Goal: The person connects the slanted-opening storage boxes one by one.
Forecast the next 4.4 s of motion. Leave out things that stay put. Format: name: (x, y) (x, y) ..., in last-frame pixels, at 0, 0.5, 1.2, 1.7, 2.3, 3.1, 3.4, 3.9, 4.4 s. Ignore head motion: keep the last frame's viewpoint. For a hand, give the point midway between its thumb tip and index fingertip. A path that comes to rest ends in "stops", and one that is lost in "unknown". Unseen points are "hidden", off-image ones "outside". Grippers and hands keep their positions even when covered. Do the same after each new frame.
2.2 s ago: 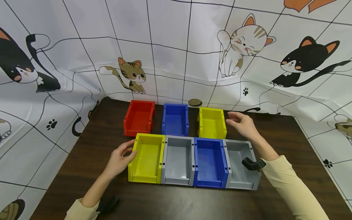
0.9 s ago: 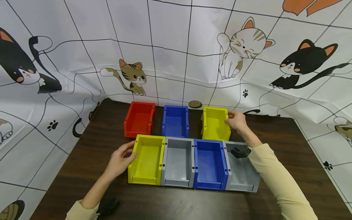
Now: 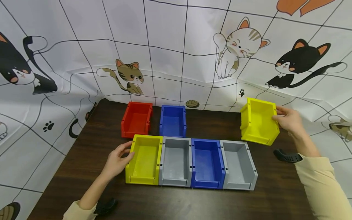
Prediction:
yellow storage box: (260, 122) (275, 141) (276, 161) (275, 163) (273, 162) (271, 162) (270, 162) (268, 164) hidden
right hand: (270, 112) (283, 128) (283, 145) (283, 148) (279, 147) (269, 140) (251, 144) (247, 148) unknown

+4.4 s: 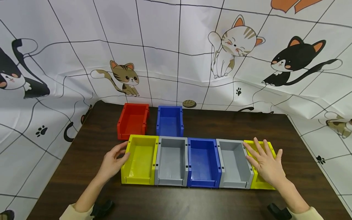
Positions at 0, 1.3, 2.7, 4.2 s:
blue storage box: (170, 122) (170, 122) (170, 121) (201, 111)
connected row of yellow, gray, blue and gray boxes: (188, 162) (188, 162) (185, 161) (180, 161)
left hand: (128, 147) (128, 147) (125, 147) (120, 147)

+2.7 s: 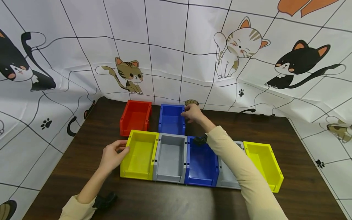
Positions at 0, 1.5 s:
blue storage box: (172, 119) (204, 111)
right hand: (181, 112) (212, 99)

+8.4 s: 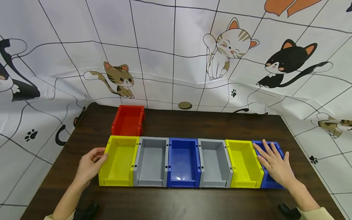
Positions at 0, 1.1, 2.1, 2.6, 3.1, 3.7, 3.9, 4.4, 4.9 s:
red storage box: (128, 121) (128, 121) (128, 121) (128, 121) (128, 121) (129, 121) (128, 121) (132, 116) (147, 109)
right hand: (253, 149) (222, 120) (170, 104) (148, 109) (139, 114) (138, 117) (138, 117) (143, 109) (157, 101)

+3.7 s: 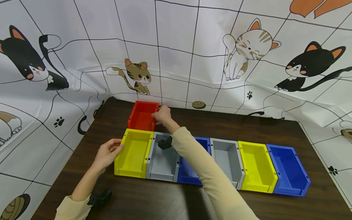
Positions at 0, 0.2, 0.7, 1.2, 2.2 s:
red storage box: (144, 116) (143, 116) (148, 112) (162, 106) (208, 112)
right hand: (153, 113) (152, 113) (158, 105) (172, 99) (219, 106)

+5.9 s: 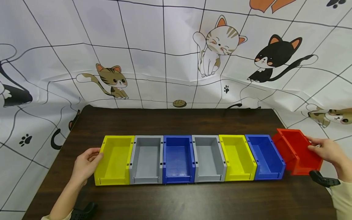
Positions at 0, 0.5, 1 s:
right hand: (305, 142) (282, 131) (271, 136)

